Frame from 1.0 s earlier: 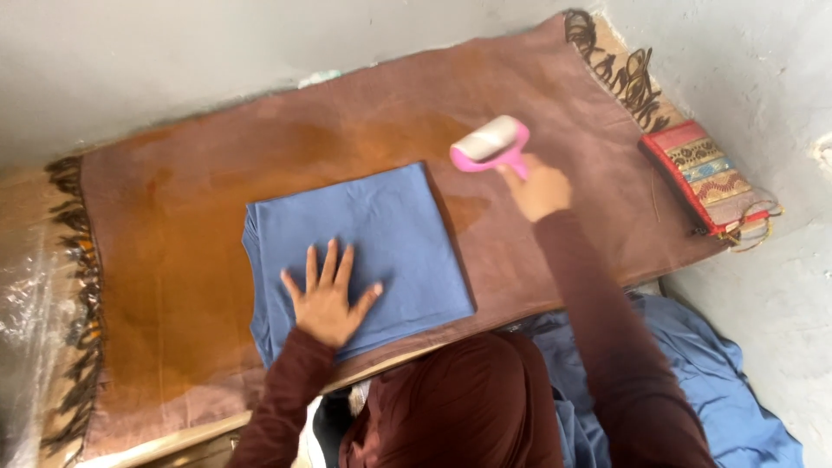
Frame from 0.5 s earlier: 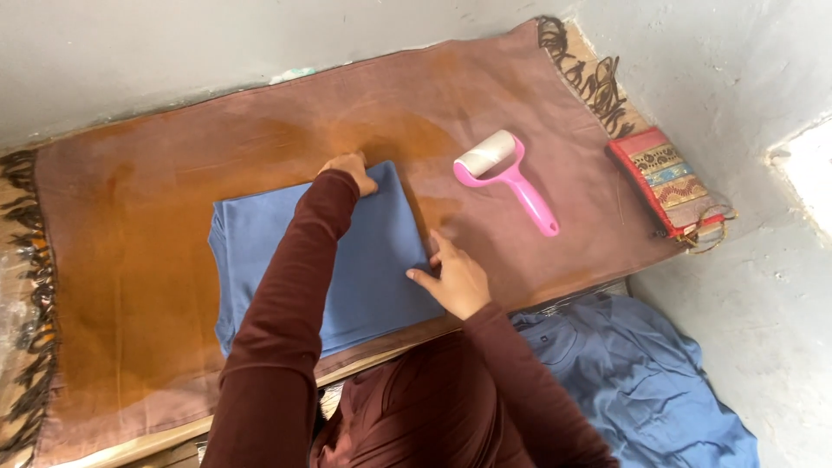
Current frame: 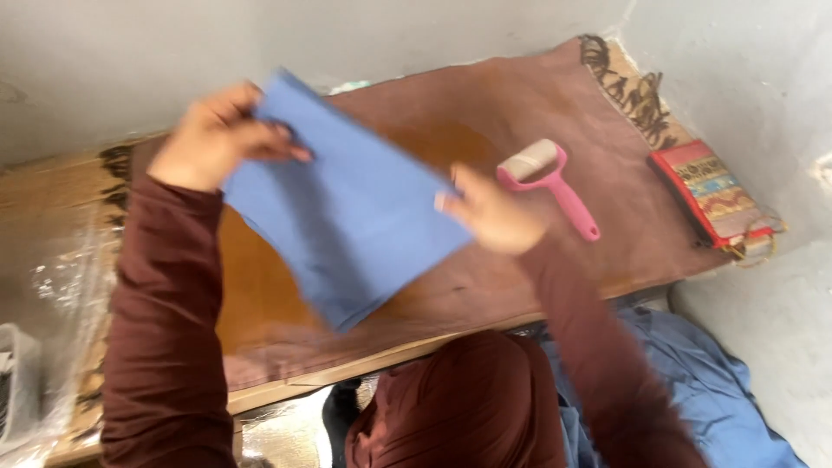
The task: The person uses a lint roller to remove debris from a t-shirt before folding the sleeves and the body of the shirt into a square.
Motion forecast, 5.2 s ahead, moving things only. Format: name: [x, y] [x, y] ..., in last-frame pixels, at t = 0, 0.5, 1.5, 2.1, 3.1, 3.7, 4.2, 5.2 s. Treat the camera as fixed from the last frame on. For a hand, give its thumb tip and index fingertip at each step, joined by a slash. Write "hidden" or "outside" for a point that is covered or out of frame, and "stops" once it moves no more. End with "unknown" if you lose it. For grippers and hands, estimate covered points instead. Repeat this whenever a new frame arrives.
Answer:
folded blue t-shirt: [341, 205] [391, 161] [425, 224] stops
pink lint roller: [549, 182] [549, 182] [420, 255] [325, 163] [464, 160] [575, 277] [488, 334] [516, 280]
left hand: [288, 135]/[284, 119] [333, 234]/[322, 225] [379, 328]/[370, 333] [363, 324]/[358, 328] [425, 246]/[417, 215] [391, 225]/[392, 204] [365, 218]/[379, 208] [434, 244]/[436, 216]
right hand: [438, 197]/[449, 191] [512, 171]/[480, 160] [440, 273]/[445, 253] [349, 176]/[360, 177] [478, 176]/[487, 166] [588, 308]/[601, 287] [503, 359]/[511, 339] [531, 305]/[540, 294]

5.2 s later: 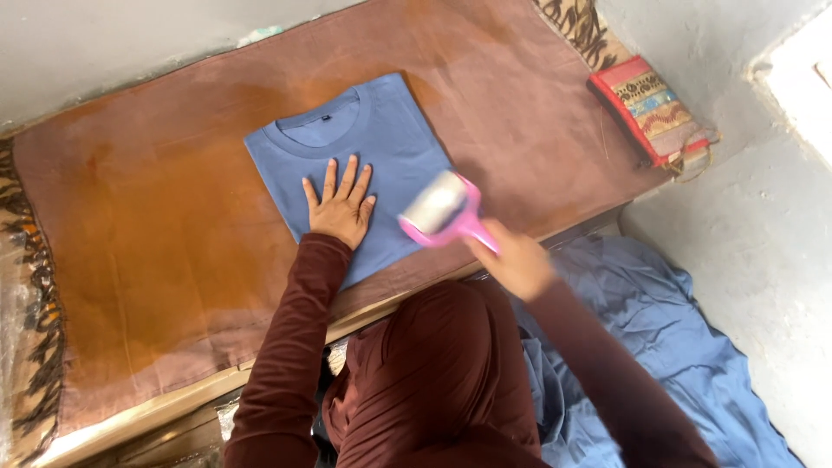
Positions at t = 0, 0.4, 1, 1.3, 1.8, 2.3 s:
pink lint roller: [455, 221] [567, 278] [546, 286] [570, 169] [554, 104] [516, 125]
left hand: [372, 196]/[370, 166] [386, 221]/[382, 204] [380, 208]/[380, 210] [326, 193]/[326, 192] [238, 461]/outside outside
right hand: [474, 244]/[483, 231] [584, 311]/[589, 305] [562, 314]/[564, 313] [575, 196]/[587, 200] [534, 123]/[541, 111] [399, 202]/[398, 168]

